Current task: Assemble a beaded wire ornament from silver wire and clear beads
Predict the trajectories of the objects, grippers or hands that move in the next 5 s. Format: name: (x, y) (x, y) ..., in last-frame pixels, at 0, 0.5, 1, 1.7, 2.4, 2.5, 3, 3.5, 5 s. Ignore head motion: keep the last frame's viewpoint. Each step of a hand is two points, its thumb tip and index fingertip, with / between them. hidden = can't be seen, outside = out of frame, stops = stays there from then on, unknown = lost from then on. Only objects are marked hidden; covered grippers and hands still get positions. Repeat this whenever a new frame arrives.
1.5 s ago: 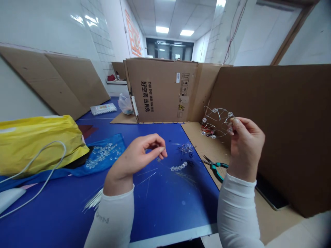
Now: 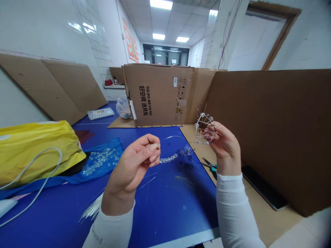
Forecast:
looped wire ornament with clear beads: (205, 128) (242, 132) (213, 130) (203, 130) (197, 132) stops
wire ring with clear beads: (172, 149) (168, 148) (166, 146) (156, 135) (152, 129) (146, 129) (143, 129) (143, 130) (161, 140)
left hand: (159, 143)/(159, 147) (158, 144)/(157, 145) (156, 143)/(155, 143) (149, 133)/(147, 133) (137, 130)/(136, 133) (134, 132)/(133, 134) (137, 135)/(136, 136) (139, 135)/(139, 137) (147, 134)/(150, 138)
right hand: (213, 126)/(214, 128) (222, 123)/(222, 127) (219, 124)/(219, 125) (213, 125)/(214, 125) (208, 125)/(207, 127) (207, 126)/(206, 127) stops

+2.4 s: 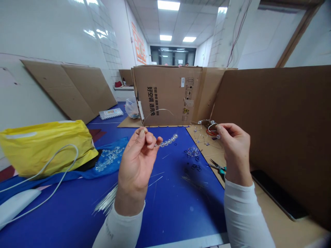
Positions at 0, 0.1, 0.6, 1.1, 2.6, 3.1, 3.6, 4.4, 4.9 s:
wire ring with clear beads: (161, 128) (156, 128) (153, 128) (153, 129) (170, 139) (166, 134) (162, 134) (164, 134) (164, 137)
left hand: (147, 129)/(146, 131) (145, 130)/(144, 132) (147, 133)/(147, 135) (149, 134)/(149, 136) (157, 133)/(159, 136) (151, 132)/(153, 133) (151, 134)/(150, 135) (152, 131)/(152, 135) (157, 131)/(155, 135)

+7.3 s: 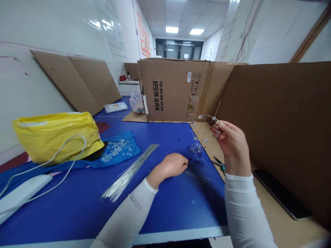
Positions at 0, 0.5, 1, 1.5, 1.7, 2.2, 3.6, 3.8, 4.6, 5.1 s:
looped wire ornament with clear beads: (203, 129) (204, 128) (205, 128) (203, 128) (203, 129) (199, 130) (186, 123) (185, 122) (182, 121) (181, 121)
wire ring with clear beads: (178, 167) (177, 177) stops
left hand: (184, 165)/(185, 170) (181, 193)/(178, 190) unknown
right hand: (217, 123)/(217, 125) (218, 123)/(218, 125) (218, 123)/(219, 126) (217, 123)/(217, 126) (217, 123)/(217, 125) (211, 124)/(210, 126) unknown

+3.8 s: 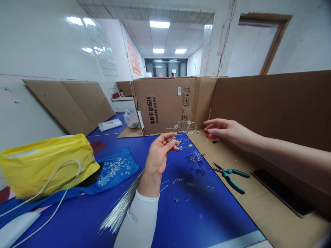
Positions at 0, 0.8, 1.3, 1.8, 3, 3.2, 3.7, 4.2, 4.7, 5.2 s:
right hand: (208, 131)/(205, 126) (191, 129)/(189, 125) (187, 124)/(189, 125) (185, 132)/(189, 126) (191, 129)/(188, 126) (191, 129)/(187, 126) (189, 124)/(186, 125) (189, 123)/(186, 125) stops

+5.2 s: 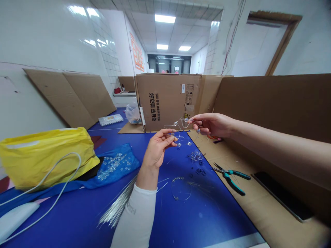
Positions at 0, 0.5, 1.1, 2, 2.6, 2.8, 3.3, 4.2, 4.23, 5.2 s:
right hand: (193, 119)/(190, 123) (194, 122)/(191, 124) (196, 123)/(195, 124) (192, 119)/(196, 122) (195, 121)/(198, 122) (195, 121)/(198, 122) (193, 121)/(197, 123) (192, 125)/(192, 125) (192, 126)/(192, 125) (196, 126)/(192, 124)

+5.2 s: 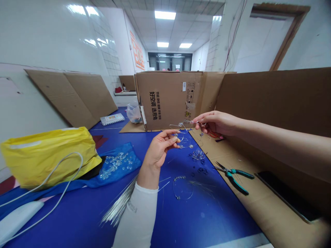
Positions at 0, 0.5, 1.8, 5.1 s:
right hand: (198, 124)/(193, 123) (200, 126)/(196, 123) (207, 134)/(196, 125) unknown

